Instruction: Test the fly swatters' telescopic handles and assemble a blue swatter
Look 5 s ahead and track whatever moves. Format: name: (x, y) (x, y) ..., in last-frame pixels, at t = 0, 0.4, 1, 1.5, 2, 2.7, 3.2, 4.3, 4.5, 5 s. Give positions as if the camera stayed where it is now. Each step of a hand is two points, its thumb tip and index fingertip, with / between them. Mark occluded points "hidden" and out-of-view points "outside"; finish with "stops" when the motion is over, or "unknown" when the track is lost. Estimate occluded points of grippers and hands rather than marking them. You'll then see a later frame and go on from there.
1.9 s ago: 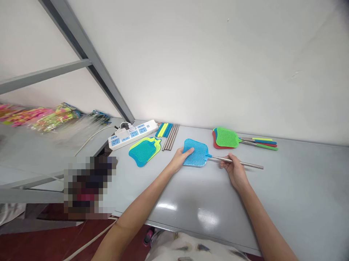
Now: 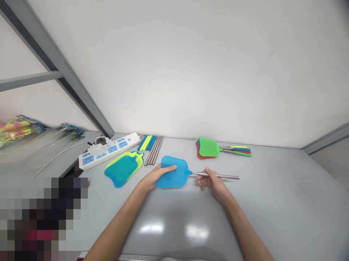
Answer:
blue fly swatter with metal shaft: (174, 173) (175, 175) (179, 177) (181, 178) (181, 177) (180, 176) (178, 173) (184, 177) stops
left hand: (177, 167)/(179, 166) (179, 168)/(181, 168) (182, 169)/(185, 170) (185, 170)/(186, 170) (185, 168)/(188, 170) (183, 168)/(184, 167) (178, 166)/(180, 167) (185, 168)/(185, 169) stops

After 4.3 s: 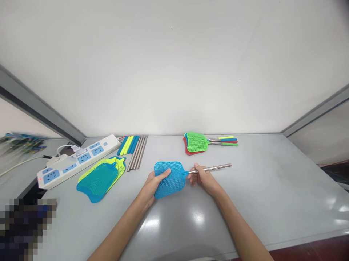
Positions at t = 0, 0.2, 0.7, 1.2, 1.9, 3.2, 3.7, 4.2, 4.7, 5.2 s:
blue fly swatter with metal shaft: (171, 178) (171, 179) (172, 178) (171, 178) (171, 177) (164, 175) stops
left hand: (171, 169)/(173, 169) (172, 169)/(173, 168) (171, 170)/(174, 169) (171, 170)/(174, 167) (170, 169)/(173, 168) (161, 163)/(163, 166) stops
right hand: (194, 163)/(188, 178) (191, 166)/(190, 179) (190, 168)/(189, 178) (190, 168)/(189, 178) (189, 169)/(193, 179) (191, 167)/(186, 181) (190, 168)/(183, 181) (189, 169)/(182, 181) (188, 171)/(183, 181) (190, 169)/(183, 181)

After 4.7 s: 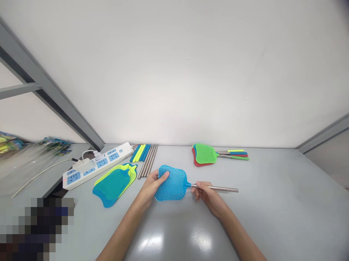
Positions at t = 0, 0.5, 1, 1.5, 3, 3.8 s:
blue fly swatter with metal shaft: (173, 183) (172, 184) (173, 185) (173, 185) (173, 187) (170, 199)
left hand: (170, 173)/(171, 175) (170, 173)/(172, 175) (170, 172)/(171, 176) (169, 173)/(171, 176) (170, 173)/(165, 165) (188, 195)/(192, 198)
right hand: (197, 182)/(192, 192) (199, 180)/(192, 193) (200, 180)/(192, 193) (199, 180)/(192, 193) (198, 180)/(192, 194) (191, 189)/(193, 201)

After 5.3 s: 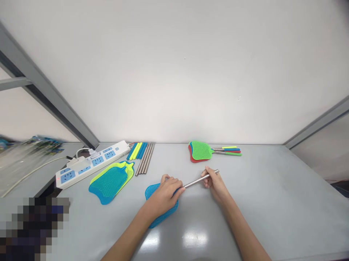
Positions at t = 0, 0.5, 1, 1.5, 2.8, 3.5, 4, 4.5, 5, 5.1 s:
blue fly swatter with metal shaft: (162, 203) (157, 211) (156, 212) (157, 213) (157, 212) (158, 212) (159, 213) (219, 224) (221, 215) (226, 212)
blue handle grip: (142, 151) (142, 151) (142, 151) hidden hidden (144, 148) (152, 152) (162, 158) (164, 172) (164, 172)
left hand: (183, 188)/(182, 194) (187, 193)/(184, 196) (160, 156)/(161, 157) (144, 148)/(147, 143) (145, 135)/(150, 131) (146, 151)/(141, 153) (146, 147)/(145, 149) (166, 160)/(168, 158) (167, 163)/(171, 159) (166, 163)/(171, 160)
right hand: (206, 167)/(202, 176) (201, 170)/(198, 181) (196, 174)/(193, 181) (196, 174)/(193, 181) (193, 176)/(190, 179) (195, 175)/(188, 178) (196, 173)/(190, 177) (200, 166)/(194, 169) (195, 160)/(194, 158) (194, 160)/(191, 158)

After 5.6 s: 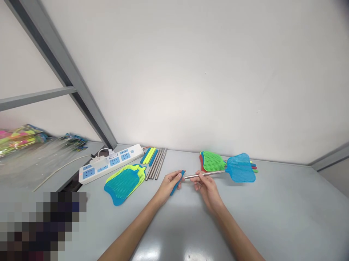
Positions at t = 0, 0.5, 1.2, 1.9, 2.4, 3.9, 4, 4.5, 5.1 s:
blue fly swatter with metal shaft: (240, 168) (240, 148) (219, 142) (211, 148) (208, 150) (226, 147) (230, 146) stops
blue handle grip: (178, 183) (181, 183) (181, 184) (191, 196) (191, 196) (192, 192) (194, 189) stops
silver telescopic rod: (161, 164) (161, 164) (161, 164) (161, 164) (161, 164) (161, 164) (161, 164) (183, 164) (165, 163)
left hand: (182, 174)/(186, 171) (184, 178)/(189, 183) (186, 177)/(187, 187) (190, 189)/(192, 201) (190, 190)/(192, 203) (191, 183)/(200, 191) (190, 182)/(199, 183) (180, 169)/(182, 165) (163, 169)/(164, 166)
right hand: (201, 174)/(196, 174) (199, 166)/(196, 169) (188, 172)/(185, 174) (199, 156)/(203, 168) (197, 158)/(202, 171) (210, 153)/(213, 166) (214, 152)/(216, 164) stops

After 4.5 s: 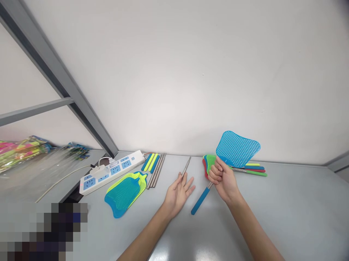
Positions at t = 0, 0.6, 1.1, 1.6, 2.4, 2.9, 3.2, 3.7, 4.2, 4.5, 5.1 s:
blue fly swatter with metal shaft: (236, 150) (235, 151) (235, 152) (243, 153) (235, 154) (239, 153) (243, 156) (232, 158) (224, 156) stops
silver telescopic rod: (185, 170) (167, 170) (162, 170) stops
left hand: (182, 177)/(184, 172) (165, 176)/(166, 173) (162, 177)/(163, 171) (202, 203)/(206, 208) (199, 202)/(200, 220) (199, 201)/(200, 220) (197, 200)/(200, 209) (199, 205)/(196, 218) (199, 201)/(199, 219) (201, 203)/(201, 219) (198, 200)/(203, 201)
right hand: (219, 157)/(222, 170) (217, 158)/(220, 172) (217, 158)/(221, 172) (223, 159)/(225, 173) (221, 163)/(224, 178) (221, 162)/(224, 178) (216, 165)/(220, 182) (211, 168)/(216, 185) (210, 168)/(214, 184) (210, 169)/(214, 183) (207, 170)/(209, 184)

